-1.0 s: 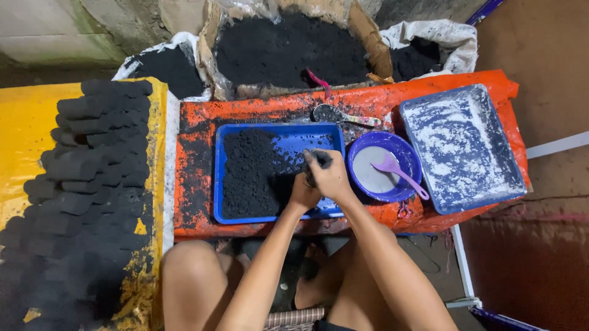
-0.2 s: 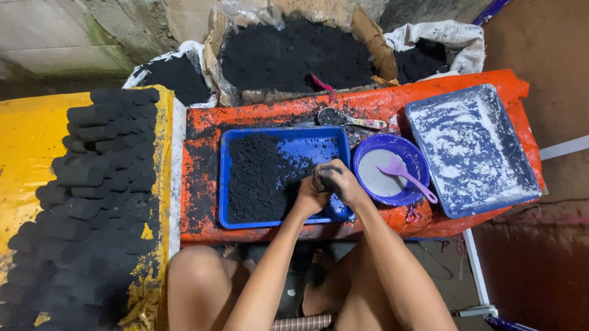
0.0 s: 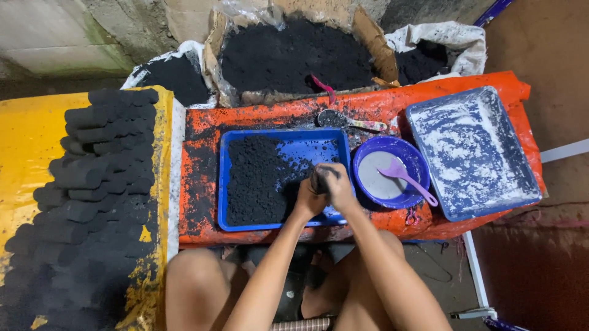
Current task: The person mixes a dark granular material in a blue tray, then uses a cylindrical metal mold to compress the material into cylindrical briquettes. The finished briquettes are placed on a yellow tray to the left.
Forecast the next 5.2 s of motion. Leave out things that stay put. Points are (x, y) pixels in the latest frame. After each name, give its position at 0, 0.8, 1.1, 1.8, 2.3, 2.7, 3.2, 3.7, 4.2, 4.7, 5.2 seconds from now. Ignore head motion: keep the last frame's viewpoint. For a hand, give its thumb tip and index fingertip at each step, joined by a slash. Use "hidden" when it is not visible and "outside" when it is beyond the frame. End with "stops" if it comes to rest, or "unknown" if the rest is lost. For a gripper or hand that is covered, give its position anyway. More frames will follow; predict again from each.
left hand: (329, 188)/(328, 192) (330, 186)/(330, 197) (331, 187)/(332, 193) (332, 187)/(332, 189) (332, 186)/(331, 189) (330, 191)/(328, 187) (329, 185)/(331, 185) (332, 187)/(331, 181) (337, 183)/(335, 180) (339, 180)/(337, 181) (341, 176)/(338, 181)
right hand: (318, 171)/(312, 176) (316, 168)/(312, 172) (320, 162)/(317, 171) (315, 171)/(315, 186) (311, 169)/(312, 169) (306, 167)/(314, 186) (328, 158)/(320, 171) (308, 160)/(311, 184) (320, 158)/(312, 178) stops

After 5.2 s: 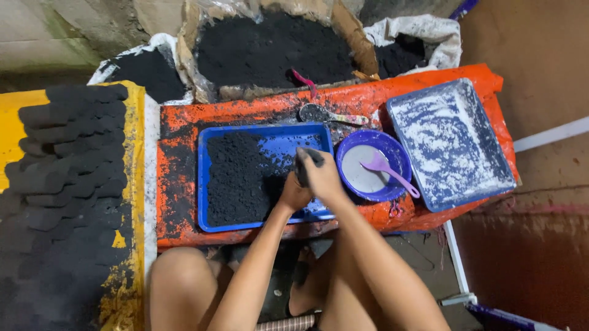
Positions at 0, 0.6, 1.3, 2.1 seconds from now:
cylindrical metal mold with black plunger: (303, 170) (306, 166) (322, 175) (299, 169)
left hand: (324, 171)/(321, 176) (320, 184)/(319, 183) (315, 183)/(309, 185) (284, 165)/(288, 164)
right hand: (300, 151)/(297, 166) (320, 150)/(306, 166) (350, 153)/(340, 159) (315, 178)/(321, 169)

